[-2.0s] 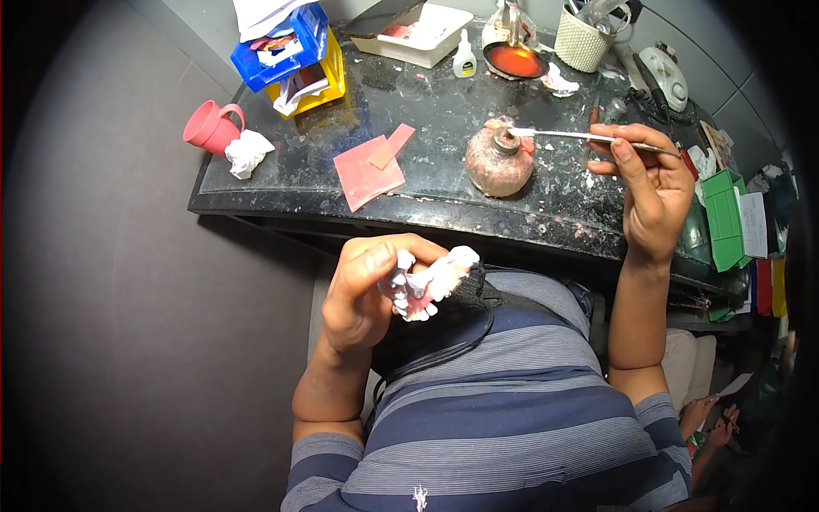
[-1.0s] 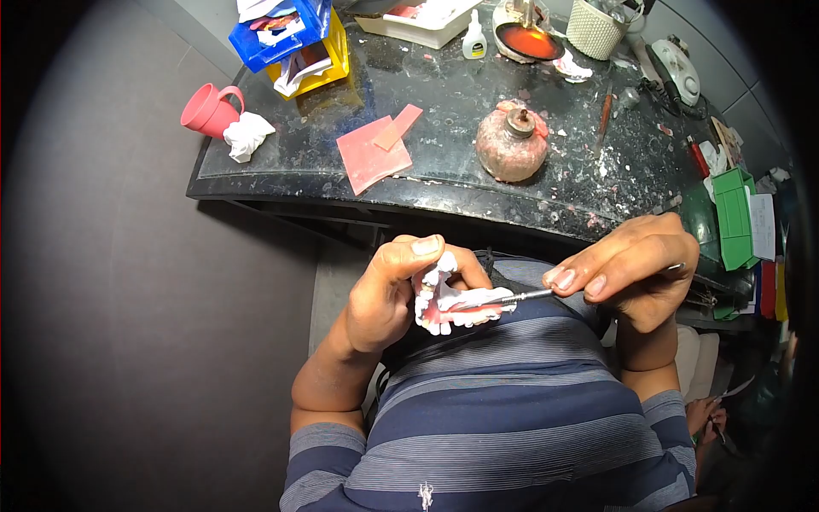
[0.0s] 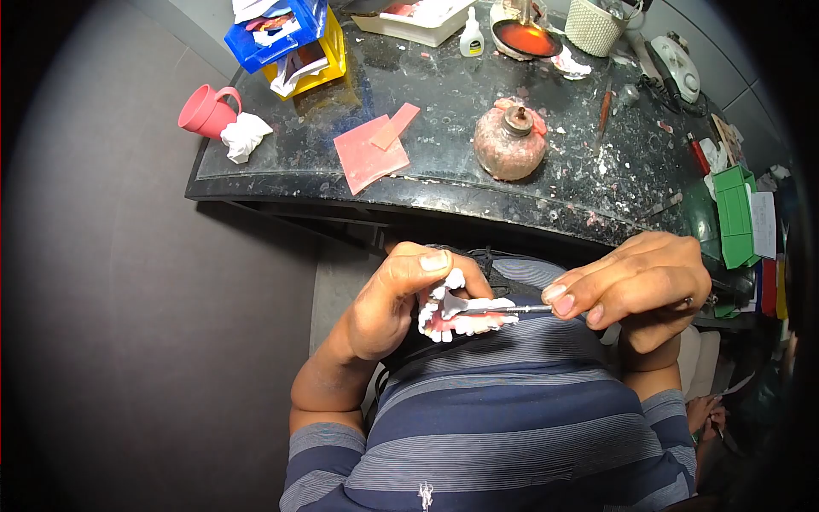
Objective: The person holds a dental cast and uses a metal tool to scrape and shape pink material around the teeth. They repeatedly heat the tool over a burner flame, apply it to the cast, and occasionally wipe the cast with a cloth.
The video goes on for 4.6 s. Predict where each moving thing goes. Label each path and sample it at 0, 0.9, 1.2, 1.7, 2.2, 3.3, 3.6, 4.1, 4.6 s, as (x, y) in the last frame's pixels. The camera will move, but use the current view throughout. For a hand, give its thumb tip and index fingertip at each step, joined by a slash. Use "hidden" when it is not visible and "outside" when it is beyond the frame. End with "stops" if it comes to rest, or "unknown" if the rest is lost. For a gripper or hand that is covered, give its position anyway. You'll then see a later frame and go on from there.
white dental cast with pink wax: (457, 315) (460, 252) (453, 249) (451, 248) (444, 259) (450, 271) (451, 271) (454, 267) (452, 263)
thin metal wax spatula: (548, 308) (618, 118) (629, 83) (619, 67) (606, 140) (582, 256) (581, 255) (580, 256) (582, 249)
left hand: (435, 261)/(492, 301) (407, 298)/(457, 211) (397, 293)/(449, 206) (391, 287)/(446, 204) (378, 296)/(439, 213) (404, 324)/(443, 222) (409, 323)/(441, 221) (423, 323)/(445, 219) (422, 314)/(441, 220)
right hand: (604, 327)/(595, 315) (642, 126)/(635, 110) (650, 95)/(645, 81) (634, 74)/(631, 59) (649, 138)/(639, 123) (595, 260)/(605, 237) (587, 269)/(601, 243) (574, 277)/(590, 252) (595, 253)/(607, 230)

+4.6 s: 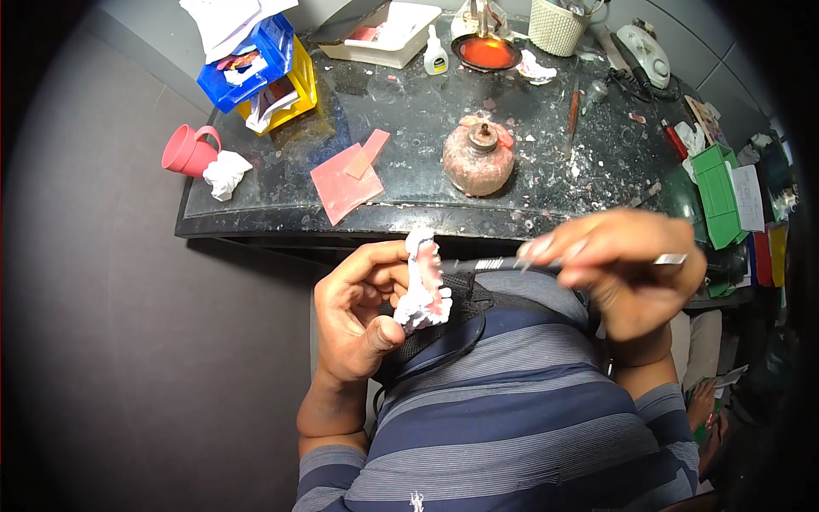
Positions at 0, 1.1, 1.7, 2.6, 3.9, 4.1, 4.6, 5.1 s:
white dental cast with pink wax: (424, 287) (414, 280) (415, 294) (414, 289) (402, 275) (410, 273) (402, 280) (400, 281)
thin metal wax spatula: (544, 262) (588, 122) (529, 297) (528, 277) (576, 63) (584, 67) (523, 263) (519, 262)
left hand: (393, 340)/(413, 244) (371, 313)/(413, 241) (381, 334)/(414, 250) (373, 320)/(416, 249) (342, 282)/(407, 246) (381, 278)/(407, 249) (352, 266)/(407, 267) (351, 267)/(407, 266)
right hand: (557, 265)/(567, 241) (602, 122)/(598, 111) (526, 308)/(530, 288) (526, 292)/(537, 266) (585, 67)/(579, 50) (605, 73)/(600, 56) (517, 278)/(527, 251) (513, 274)/(520, 249)

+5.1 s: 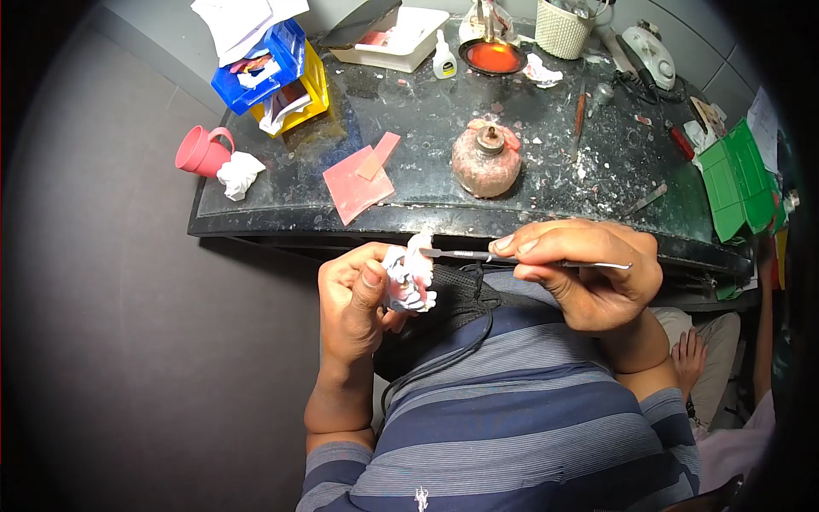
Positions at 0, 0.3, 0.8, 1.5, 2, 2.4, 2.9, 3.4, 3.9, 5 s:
white dental cast with pink wax: (409, 278) (410, 277) (409, 278) (408, 278) (410, 280) (410, 286) (417, 392) (418, 428) (421, 427) (434, 273)
thin metal wax spatula: (522, 260) (519, 263) (523, 259) (526, 259) (521, 258) (575, 228) (618, 135) (617, 139) (621, 142) (556, 172)
left hand: (362, 263)/(416, 264) (363, 262)/(417, 265) (364, 264)/(416, 266) (360, 266)/(415, 269) (364, 266)/(417, 270) (369, 276)/(417, 266) (333, 432)/(433, 332) (308, 496)/(437, 370) (315, 501)/(440, 361) (353, 284)/(445, 234)
right hand: (517, 271)/(523, 247) (513, 277)/(520, 253) (516, 273)/(523, 249) (520, 274)/(528, 251) (515, 272)/(521, 248) (569, 233)/(570, 214) (631, 136)/(626, 126) (630, 139)/(626, 129) (634, 142)/(631, 131) (624, 194)/(612, 165)

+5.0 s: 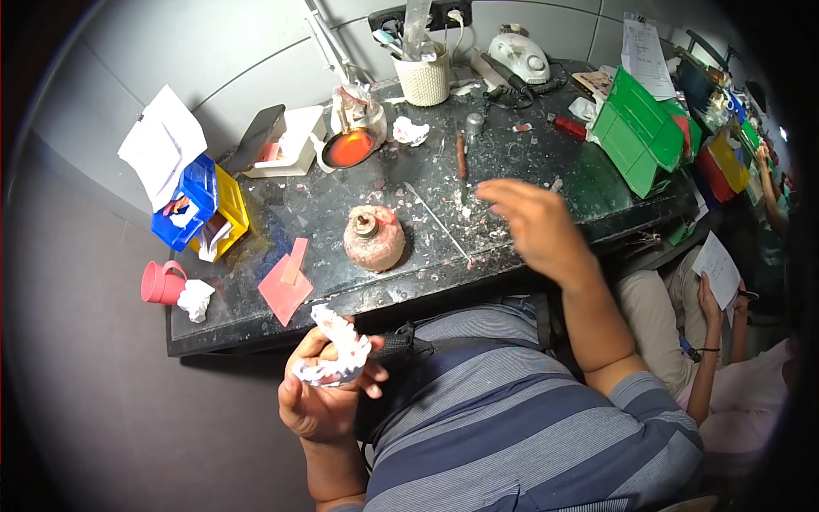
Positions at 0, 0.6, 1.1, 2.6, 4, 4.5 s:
white dental cast with pink wax: (338, 351) (354, 347) (354, 364) (366, 360) (361, 373) (364, 370)
flat metal carving blade: hidden (518, 231) (543, 223) (468, 353) (463, 389) (446, 391)
left hand: (277, 374)/(343, 317) (314, 383)/(345, 314) (318, 409)/(343, 324) (336, 330)/(370, 332) (316, 394)/(383, 325) (315, 393)/(388, 329)
right hand: (504, 215)/(481, 196) (532, 218)/(531, 213) (541, 190)/(531, 176) (438, 359)/(424, 332) (417, 383)/(387, 366) (409, 399)/(398, 376)

